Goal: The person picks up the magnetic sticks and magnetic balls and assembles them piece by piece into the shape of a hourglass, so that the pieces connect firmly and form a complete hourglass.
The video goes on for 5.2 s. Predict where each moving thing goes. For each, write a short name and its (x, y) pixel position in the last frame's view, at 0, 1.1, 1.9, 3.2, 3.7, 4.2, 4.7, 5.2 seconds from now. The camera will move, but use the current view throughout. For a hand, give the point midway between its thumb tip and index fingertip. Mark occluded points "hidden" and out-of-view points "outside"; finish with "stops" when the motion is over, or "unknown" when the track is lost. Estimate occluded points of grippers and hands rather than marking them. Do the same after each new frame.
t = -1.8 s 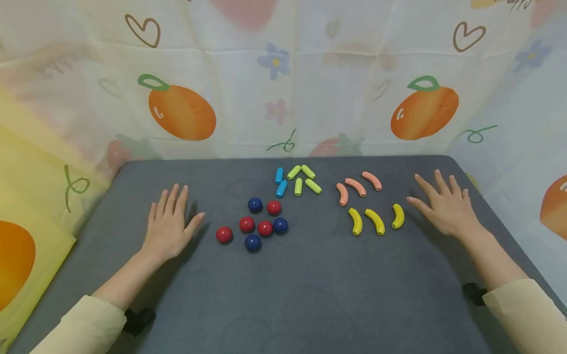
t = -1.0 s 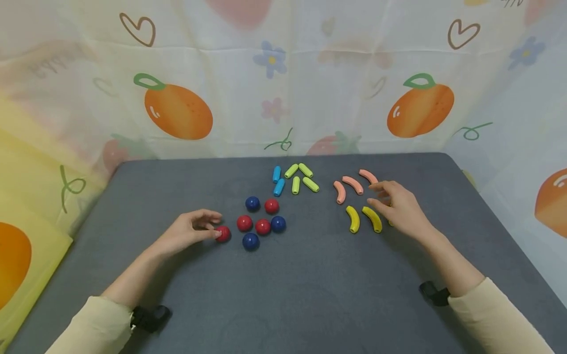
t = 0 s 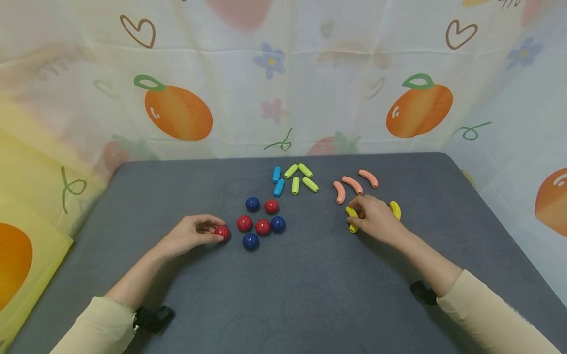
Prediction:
red magnetic ball: (222, 233) (242, 221) (302, 245) (306, 251) (306, 252) (305, 253) (305, 254) (304, 263)
curved yellow magnetic stick: (353, 218) (353, 219) (352, 218) (343, 218) (328, 237) (324, 244) (322, 243) (320, 247)
left hand: (220, 230) (241, 220) (300, 243) (304, 250) (303, 250) (302, 251) (307, 244) (308, 248)
right hand: (342, 213) (342, 213) (340, 214) (333, 215) (318, 236) (314, 243) (315, 243) (316, 239)

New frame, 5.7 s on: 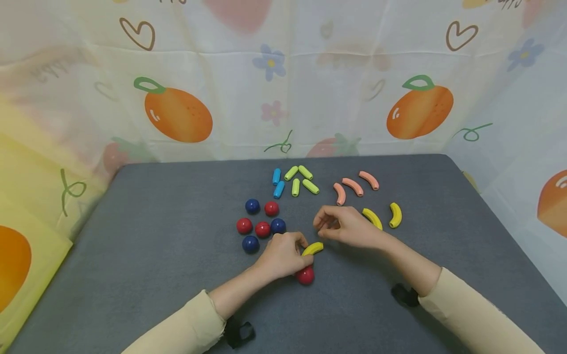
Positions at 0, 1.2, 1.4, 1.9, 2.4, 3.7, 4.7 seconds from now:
red magnetic ball: (305, 275) (305, 283) (306, 284) (306, 283) (307, 283) (308, 284) (315, 286)
curved yellow magnetic stick: (310, 251) (303, 257) (303, 257) (303, 257) (303, 256) (303, 257) (303, 265)
dark blue magnetic ball: (278, 226) (278, 226) (278, 226) (278, 226) (299, 215) (317, 242) (312, 242)
right hand: (312, 230) (271, 218) (270, 220) (270, 224) (291, 215) (309, 240) (337, 208)

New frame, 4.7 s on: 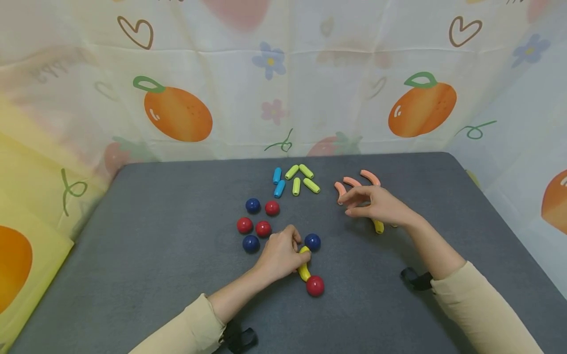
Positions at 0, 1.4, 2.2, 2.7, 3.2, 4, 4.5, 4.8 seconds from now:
curved yellow magnetic stick: (303, 265) (298, 267) (297, 267) (296, 267) (296, 267) (297, 269) (299, 279) (297, 279)
dark blue magnetic ball: (312, 242) (306, 244) (305, 243) (305, 244) (305, 244) (304, 245) (301, 251) (300, 251)
curved yellow magnetic stick: (377, 222) (376, 219) (374, 220) (353, 226) (333, 233) (322, 234) (317, 237) (314, 238)
right hand: (338, 207) (360, 211) (359, 216) (337, 222) (317, 231) (310, 234) stops

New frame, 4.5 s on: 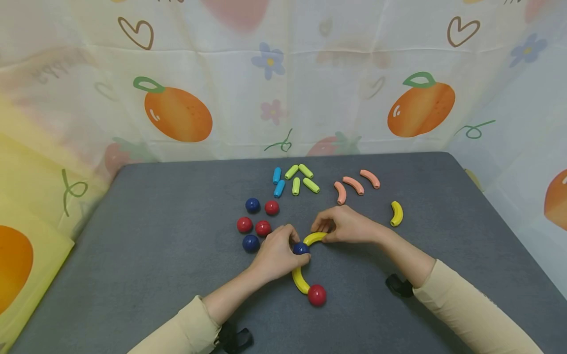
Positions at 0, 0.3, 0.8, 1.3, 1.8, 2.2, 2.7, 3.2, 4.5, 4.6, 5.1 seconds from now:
red magnetic ball: (317, 295) (317, 295) (333, 296) (344, 288) (347, 283) stops
curved yellow magnetic stick: (299, 278) (297, 278) (307, 288) (320, 292) (324, 293) stops
dark blue magnetic ball: (301, 251) (300, 251) (301, 263) (302, 270) (302, 276) stops
curved yellow magnetic stick: (316, 236) (314, 237) (308, 240) (301, 245) (296, 250) (296, 252) (295, 254) stops
dark blue magnetic ball: (251, 243) (251, 243) (251, 243) (251, 243) (251, 243) (251, 243) (251, 243) (250, 242) (257, 221) (264, 216) (297, 223)
right hand: (312, 236) (311, 236) (310, 233) (307, 228) (295, 219) (276, 209) (242, 231) (243, 240) (251, 222) (258, 217) (290, 224)

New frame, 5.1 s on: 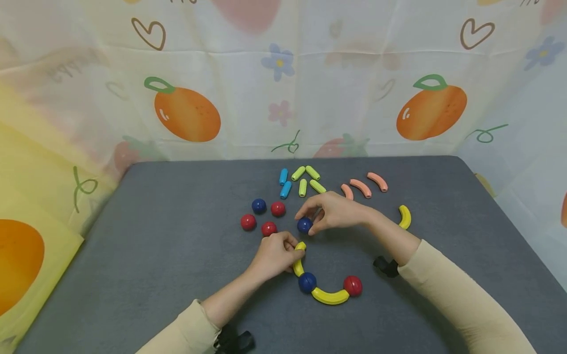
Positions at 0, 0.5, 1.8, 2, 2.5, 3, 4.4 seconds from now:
red magnetic ball: (353, 285) (353, 285) (354, 279) (355, 279) (355, 275) stops
curved yellow magnetic stick: (330, 298) (330, 298) (336, 295) (335, 295) (338, 293) stops
curved yellow magnetic stick: (298, 258) (298, 258) (297, 266) (297, 267) (297, 269) (296, 273) (296, 275)
dark blue magnetic ball: (304, 225) (310, 238) (303, 242) (303, 242) (300, 244) (297, 247) (297, 247)
curved yellow magnetic stick: (406, 217) (406, 217) (406, 217) (406, 217) (406, 217) (406, 217) (395, 220)
left hand: (296, 251) (297, 252) (295, 239) (299, 238) (297, 243) (292, 246) (292, 248)
right hand: (297, 225) (302, 237) (338, 206) (349, 198) (370, 191) (391, 194) (379, 217)

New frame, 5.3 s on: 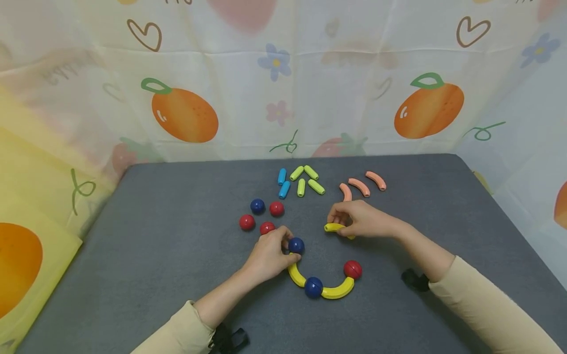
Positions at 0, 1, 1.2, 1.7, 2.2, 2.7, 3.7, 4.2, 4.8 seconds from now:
red magnetic ball: (353, 269) (353, 269) (353, 269) (353, 269) (353, 269) (351, 267) (343, 252) (333, 245) (325, 243)
curved yellow magnetic stick: (339, 291) (339, 291) (339, 291) (339, 291) (339, 291) (341, 291) (344, 278) (341, 270) (336, 266)
dark blue magnetic ball: (314, 287) (314, 287) (314, 287) (314, 287) (315, 291) (316, 291) (322, 290) (323, 287) (326, 287)
curved yellow magnetic stick: (295, 274) (295, 274) (295, 274) (295, 274) (295, 278) (294, 278) (296, 285) stops
dark blue magnetic ball: (296, 247) (296, 247) (297, 247) (297, 245) (293, 248) (292, 252) (291, 261) stops
curved yellow magnetic stick: (340, 229) (312, 232) (313, 232) (312, 234) (310, 235) (310, 235) (305, 240) stops
left hand: (291, 247) (291, 247) (294, 247) (300, 242) (297, 244) (300, 238) (297, 245) stops
right hand: (327, 228) (302, 235) (302, 234) (304, 233) (325, 238) (343, 262) (335, 253) (325, 244) (318, 241)

